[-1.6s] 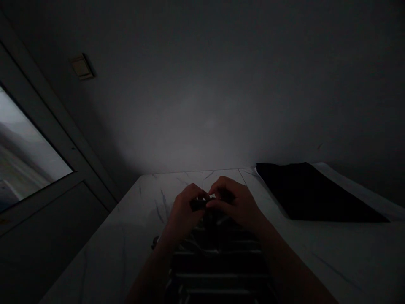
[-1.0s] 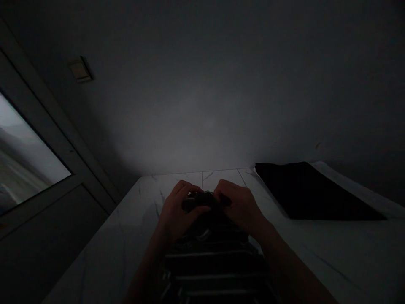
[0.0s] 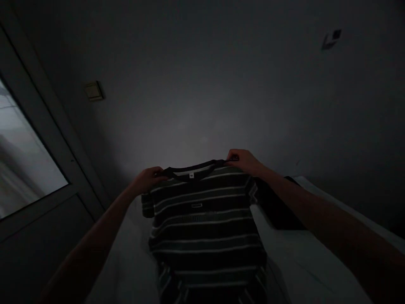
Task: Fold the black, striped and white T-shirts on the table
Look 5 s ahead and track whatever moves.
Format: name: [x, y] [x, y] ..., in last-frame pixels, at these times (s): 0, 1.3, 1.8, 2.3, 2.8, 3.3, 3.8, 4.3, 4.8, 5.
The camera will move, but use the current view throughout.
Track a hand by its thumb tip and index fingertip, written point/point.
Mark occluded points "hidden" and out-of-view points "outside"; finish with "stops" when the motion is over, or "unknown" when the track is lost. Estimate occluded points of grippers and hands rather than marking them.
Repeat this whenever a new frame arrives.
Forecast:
striped T-shirt: [206, 241] [200, 175] [215, 291] [210, 259] [207, 242] [207, 244] [208, 251] [207, 244] stops
left hand: [169, 178]/[165, 177] [157, 135]/[156, 140] [138, 160]/[136, 162] [176, 195]/[175, 195] [179, 192]/[180, 192] [199, 210]/[198, 200] [200, 226]/[200, 214] [168, 273]/[170, 254] [152, 288]/[151, 277] [152, 288]/[150, 279]
right hand: [222, 162]/[229, 162] [248, 130]/[243, 132] [279, 144]/[278, 152] [227, 193]/[230, 195] [224, 189]/[227, 191] [208, 208]/[208, 199] [207, 219]/[207, 209] [256, 268]/[249, 247] outside/[268, 294] outside

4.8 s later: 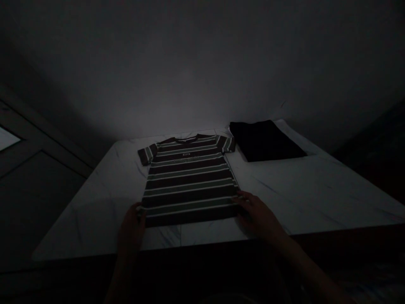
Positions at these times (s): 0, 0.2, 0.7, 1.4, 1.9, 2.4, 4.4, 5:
left hand: [143, 210]/[141, 204] [142, 210]/[141, 205] [154, 209]/[158, 201] [175, 208]/[173, 197] [170, 170]/[166, 162] [171, 149]/[171, 145] [192, 197]/[196, 196] [154, 187]/[152, 187]
right hand: [241, 213]/[232, 200] [248, 211]/[233, 204] [239, 208]/[235, 208] [218, 200]/[217, 185] [205, 165]/[206, 156] [177, 153]/[177, 147] [154, 156]/[151, 156] [148, 156]/[144, 151]

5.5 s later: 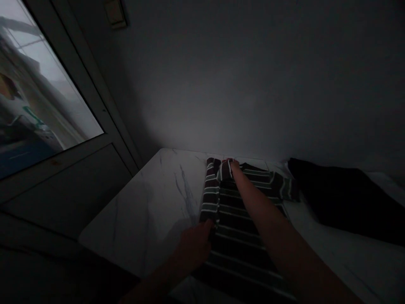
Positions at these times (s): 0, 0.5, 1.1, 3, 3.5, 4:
left hand: [204, 244]/[212, 231] [224, 255]/[223, 245] [220, 170]/[219, 163] [304, 204]/[301, 199] [292, 177]/[287, 176] unknown

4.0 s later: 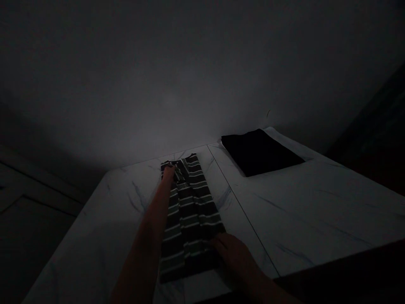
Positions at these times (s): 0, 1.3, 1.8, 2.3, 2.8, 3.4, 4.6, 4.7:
right hand: [222, 248]/[208, 244] [187, 165]/[190, 158] [191, 183]/[192, 173] [211, 249]/[201, 227] [175, 171]/[172, 169] [174, 167]/[173, 166] [232, 258]/[209, 248] [231, 247]/[211, 247]

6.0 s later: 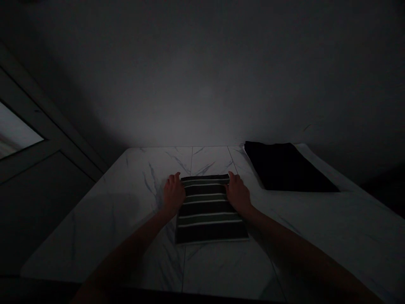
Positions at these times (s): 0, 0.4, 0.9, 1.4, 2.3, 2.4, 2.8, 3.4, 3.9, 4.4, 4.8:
striped T-shirt: [208, 209] [208, 208] [208, 209] [207, 206] [209, 207] [209, 207] [208, 208] [208, 207] [207, 207] [207, 209] [244, 183]
left hand: [182, 186]/[182, 175] [204, 195]/[199, 181] [205, 195]/[198, 180] [208, 229]/[207, 207] [186, 179]/[184, 178] [187, 179]/[183, 177] [185, 182]/[179, 176] [200, 196]/[194, 182] [203, 221]/[200, 203] [189, 202]/[186, 196] [226, 171]/[220, 158]
right hand: [225, 184]/[226, 173] [207, 191]/[207, 179] [208, 192]/[208, 179] [214, 226]/[208, 207] [223, 176]/[225, 173] [224, 176]/[226, 173] [224, 177]/[227, 174] [211, 190]/[214, 177] [216, 223]/[213, 204] [223, 201]/[225, 188] [258, 175]/[252, 167]

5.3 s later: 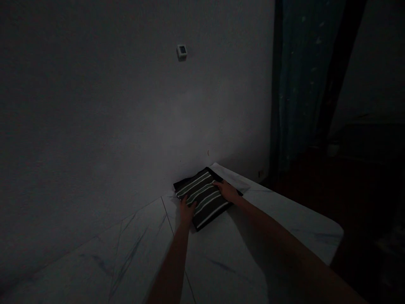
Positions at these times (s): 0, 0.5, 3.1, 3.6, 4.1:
left hand: [193, 200]/[188, 193] [202, 193]/[194, 186] outside unknown
right hand: [218, 184]/[212, 183] [199, 182]/[199, 175] [219, 274]/[215, 248] [220, 276]/[215, 251] [226, 268]/[220, 258]

